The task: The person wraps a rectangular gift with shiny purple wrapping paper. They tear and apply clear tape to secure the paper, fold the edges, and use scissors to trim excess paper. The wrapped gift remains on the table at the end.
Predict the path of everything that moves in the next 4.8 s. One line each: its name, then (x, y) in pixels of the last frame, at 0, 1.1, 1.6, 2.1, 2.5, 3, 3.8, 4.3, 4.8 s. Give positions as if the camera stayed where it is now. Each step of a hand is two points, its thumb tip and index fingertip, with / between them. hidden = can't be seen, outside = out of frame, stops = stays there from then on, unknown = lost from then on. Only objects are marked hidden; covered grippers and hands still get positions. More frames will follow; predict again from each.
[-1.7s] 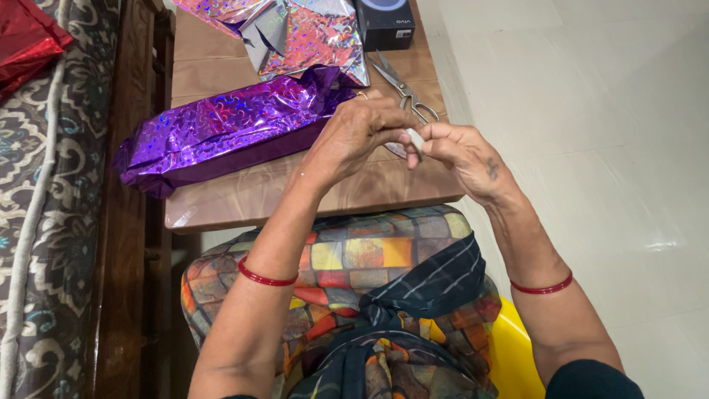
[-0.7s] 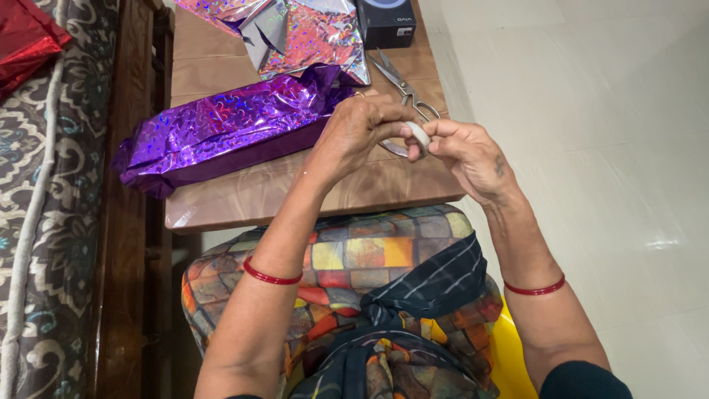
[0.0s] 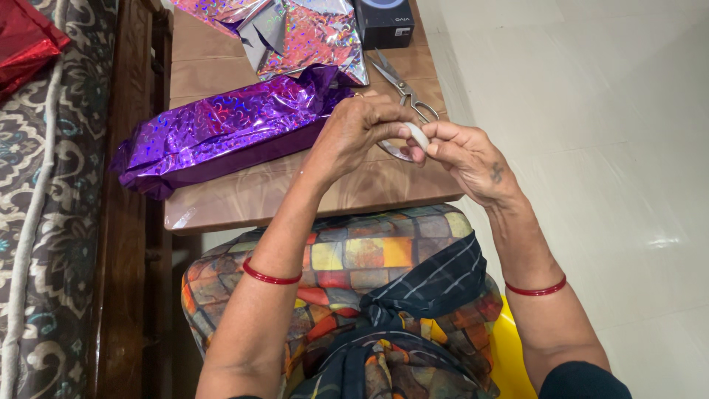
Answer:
roll of clear tape: (404, 140) (410, 146) (413, 145) (419, 149) (414, 147) (398, 147) (401, 151) stops
left hand: (411, 130)/(413, 118) (431, 160)/(418, 142) (410, 152)/(423, 133) (419, 157)/(420, 142) (420, 122)/(419, 128) (397, 119)/(394, 134) (401, 117)/(393, 137) (404, 119)/(396, 137) (407, 120)/(399, 138)
right hand: (429, 147)/(411, 143) (436, 148)/(448, 142) (441, 148)/(455, 141) (449, 157)/(432, 163) (436, 146)/(421, 156) (411, 147)/(403, 158) (416, 141)/(406, 155) (416, 148)/(407, 150) (417, 152)/(407, 158)

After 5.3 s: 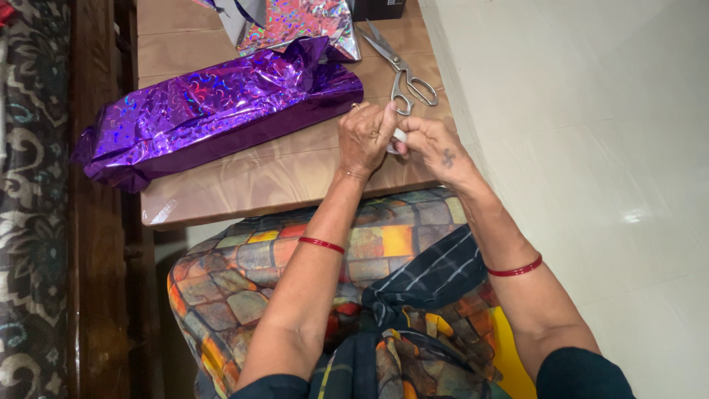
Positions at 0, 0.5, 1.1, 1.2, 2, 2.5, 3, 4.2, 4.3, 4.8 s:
roll of clear tape: (394, 140) (390, 129) stops
left hand: (394, 105)/(386, 123) (381, 97)/(378, 115) (383, 97)/(379, 114) (382, 97)/(378, 115) (387, 99)/(380, 119) (381, 96)/(378, 116) stops
right hand: (404, 136)/(394, 144) (413, 131)/(410, 124) (401, 128)/(405, 125) (402, 127)/(406, 124) (407, 126)/(412, 123) (405, 130)/(406, 121) (403, 128)/(412, 128) (396, 114)/(403, 112) (396, 118)/(400, 114) (403, 123)/(412, 130)

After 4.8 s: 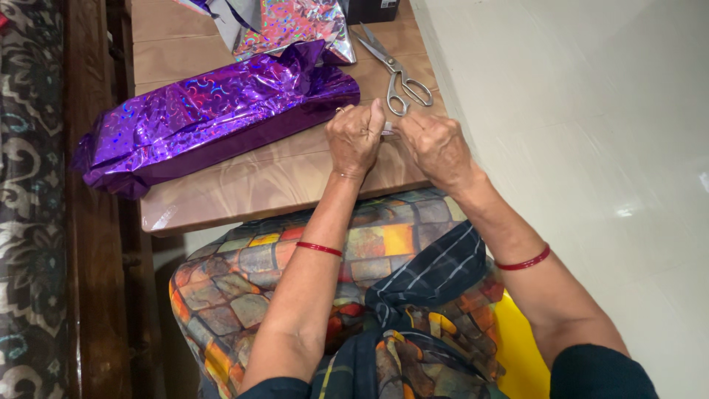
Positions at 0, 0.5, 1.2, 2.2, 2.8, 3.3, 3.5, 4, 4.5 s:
roll of clear tape: (385, 129) (385, 130) (383, 130) (379, 126) (377, 134) (378, 137) stops
left hand: (378, 100)/(373, 125) (379, 101)/(372, 124) (378, 98)/(372, 124) (367, 101)/(369, 117) (362, 108)/(368, 109) (368, 112)/(372, 114) (368, 112)/(372, 114) (382, 116)/(377, 119) (383, 124)/(380, 127)
right hand: (401, 125)/(410, 132) (397, 125)/(402, 124) (396, 126)/(403, 130) (392, 118)/(398, 114) (403, 124)/(397, 114) (407, 126)/(401, 121) (408, 126)/(402, 124) (400, 125)/(406, 123) (401, 127)/(403, 130)

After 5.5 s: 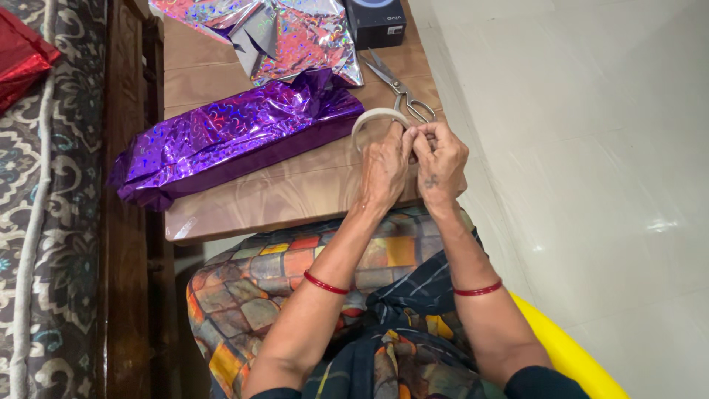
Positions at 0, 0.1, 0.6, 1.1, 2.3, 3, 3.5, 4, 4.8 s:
roll of clear tape: (381, 131) (381, 130) (381, 127) (381, 125) (378, 125) (388, 115) (388, 111) (390, 118) (397, 115)
left hand: (411, 129)/(406, 135) (413, 128)/(405, 138) (408, 129)/(402, 134) (408, 131)/(401, 136) (407, 130)/(397, 142) (415, 138)/(409, 135) (419, 139)/(410, 131) (416, 142)/(410, 139) (414, 130)/(417, 124)

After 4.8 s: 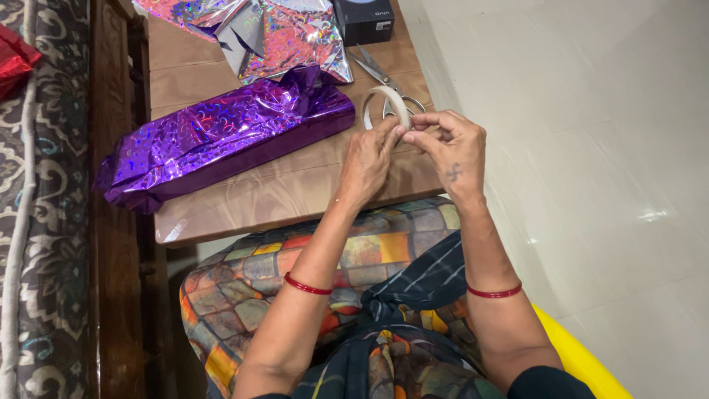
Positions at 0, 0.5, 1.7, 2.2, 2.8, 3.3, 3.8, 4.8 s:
roll of clear tape: (385, 112) (390, 105) (394, 96) (405, 97) (420, 101) (408, 101) (388, 112) (393, 102)
left hand: (403, 127)/(407, 120) (406, 131)/(403, 128) (407, 128)/(403, 117) (408, 129)/(404, 117) (407, 128)/(417, 109) (400, 128)/(403, 115) (394, 126)/(398, 117) (386, 122)/(387, 108)
right hand: (408, 133)/(415, 118) (416, 130)/(417, 128) (415, 130)/(419, 126) (422, 133)/(418, 130) (414, 131)/(409, 136) (407, 135)/(406, 138) (395, 139)/(396, 140) (399, 128)/(392, 132)

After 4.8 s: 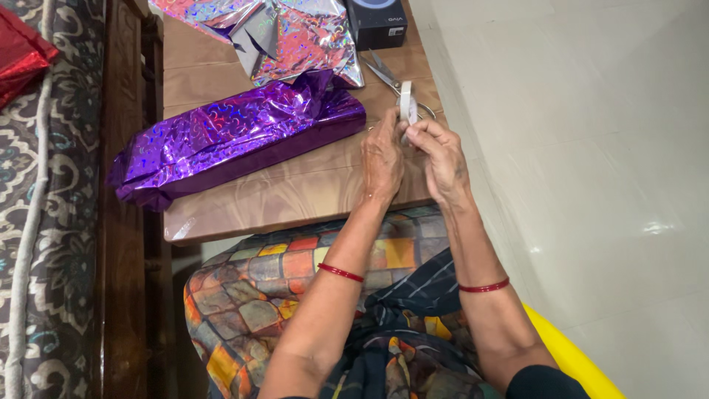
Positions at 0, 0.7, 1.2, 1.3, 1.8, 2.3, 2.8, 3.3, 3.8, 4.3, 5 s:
roll of clear tape: (408, 105) (412, 120) (373, 127) (367, 122) (334, 132) (315, 123) (366, 163) (382, 159) (385, 171) (393, 151) (390, 149)
metal scissors: (400, 90) (400, 90) (400, 90) (400, 90) (400, 90) (400, 90) (400, 90) (400, 90) (400, 90) (400, 90) (425, 113)
left hand: (399, 124)/(401, 110) (385, 138)/(393, 124) (357, 130)/(362, 126) (334, 115)/(347, 125) (293, 122)/(303, 141) (270, 105)/(285, 127) (362, 188)/(354, 177) (418, 116)/(418, 92) (418, 110)/(429, 114) (406, 90)/(400, 61) (403, 107)/(408, 65)
right hand: (412, 131)/(405, 134) (478, 114)/(465, 122) (480, 86)/(470, 103) (475, 90)/(472, 104) (467, 102)/(465, 116) (433, 128)/(424, 139) (439, 91)/(444, 88) (420, 96)/(428, 82) (441, 83)/(441, 80) (469, 73)/(463, 66) (430, 138)/(431, 124)

